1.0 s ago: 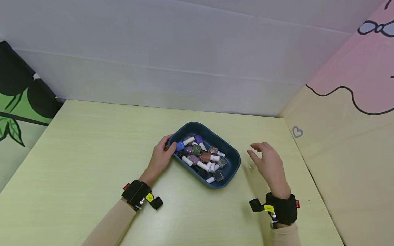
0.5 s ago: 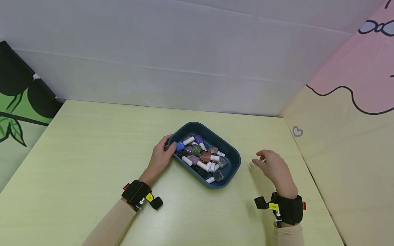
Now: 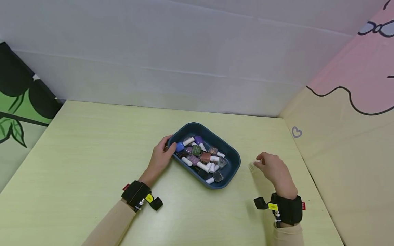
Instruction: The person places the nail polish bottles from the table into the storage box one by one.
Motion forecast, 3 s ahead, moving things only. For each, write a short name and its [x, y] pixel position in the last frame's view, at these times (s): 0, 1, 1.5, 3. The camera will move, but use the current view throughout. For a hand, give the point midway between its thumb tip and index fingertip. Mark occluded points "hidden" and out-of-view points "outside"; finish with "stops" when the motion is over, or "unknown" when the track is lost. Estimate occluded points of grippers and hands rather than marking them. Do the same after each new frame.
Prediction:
pale translucent nail polish bottle with white cap: [253, 165] [253, 163] [252, 149] [204, 143]
right hand: [250, 162] [251, 159] [248, 148] [201, 141]

